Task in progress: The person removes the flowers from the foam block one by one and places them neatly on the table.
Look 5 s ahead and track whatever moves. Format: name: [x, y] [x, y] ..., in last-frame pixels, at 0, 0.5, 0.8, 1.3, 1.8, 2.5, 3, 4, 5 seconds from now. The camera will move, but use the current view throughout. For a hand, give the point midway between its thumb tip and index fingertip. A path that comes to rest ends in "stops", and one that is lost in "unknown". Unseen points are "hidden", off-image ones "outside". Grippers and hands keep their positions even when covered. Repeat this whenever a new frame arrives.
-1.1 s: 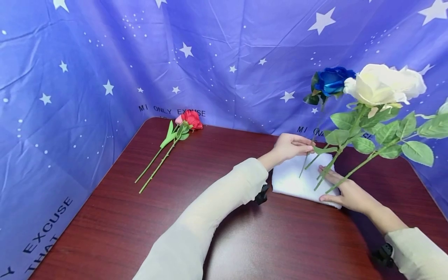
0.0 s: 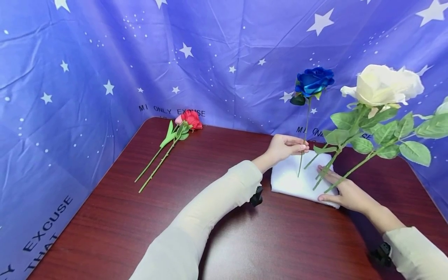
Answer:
blue rose: [308, 114] [309, 113] [308, 113] [303, 112] [301, 113] [299, 112] [308, 111] [293, 109] [259, 115]
left hand: [311, 145] [311, 144] [310, 144] [307, 144] [305, 143] [306, 143] [307, 144] [304, 138] [258, 142]

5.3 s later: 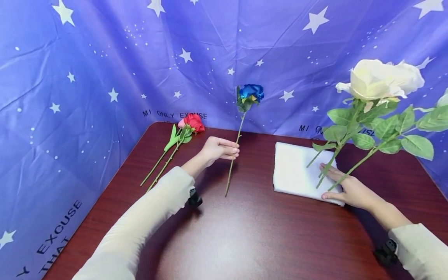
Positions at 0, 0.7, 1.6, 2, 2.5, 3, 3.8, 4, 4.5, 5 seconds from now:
blue rose: [241, 124] [215, 137] [199, 147] [197, 147] [199, 149] stops
left hand: [241, 149] [211, 158] [200, 161] [195, 159] [195, 152] [223, 141] [303, 149] [320, 153] [335, 163] [338, 168]

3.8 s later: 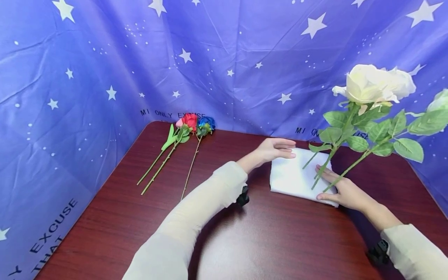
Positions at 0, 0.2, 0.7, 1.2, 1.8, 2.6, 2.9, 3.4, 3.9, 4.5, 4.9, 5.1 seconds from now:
cream rose with leafy stem: [346, 127] [346, 127] [346, 127] [348, 126] [345, 128] [339, 128] [337, 126] [332, 124] [330, 114] [300, 114] [277, 120] [263, 123]
left hand: [300, 150] [316, 155] [330, 165] [333, 169] [329, 169] [328, 166] [328, 165] [327, 162] [328, 153] [298, 150] [274, 155] [260, 157]

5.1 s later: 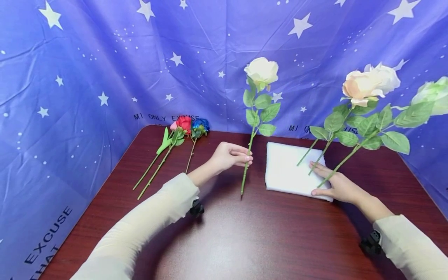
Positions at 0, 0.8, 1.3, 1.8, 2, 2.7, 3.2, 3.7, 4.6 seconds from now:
cream rose with leafy stem: [255, 123] [221, 141] [214, 152] [208, 157] stops
left hand: [254, 156] [218, 172] [212, 179] [206, 179] [206, 179] [202, 172] [216, 157] [252, 151] [306, 143]

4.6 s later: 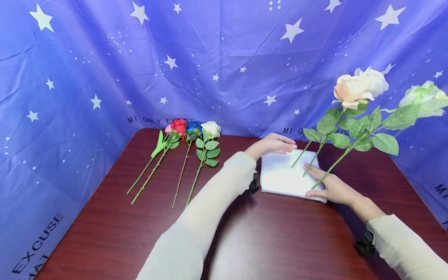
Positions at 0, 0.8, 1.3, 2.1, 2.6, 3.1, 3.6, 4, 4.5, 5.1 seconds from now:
white rose with leafy stem: [333, 124] [333, 123] [327, 116] [302, 108] [291, 108] [290, 107] [279, 109] [283, 109] [284, 109] [289, 108]
left hand: [299, 145] [311, 148] [309, 146] [302, 142] [298, 144] [297, 141] stops

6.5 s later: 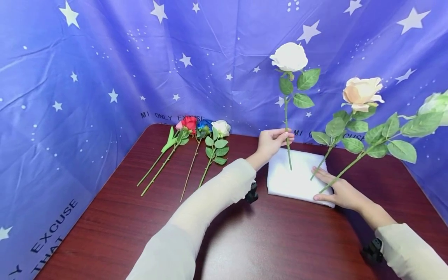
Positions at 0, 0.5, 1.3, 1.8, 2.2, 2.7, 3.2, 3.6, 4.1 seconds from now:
white rose with leafy stem: [286, 101] [270, 104] [255, 128] [241, 150] [228, 159] stops
left hand: [294, 131] [274, 136] [252, 159] [238, 173] [228, 176] [223, 173] stops

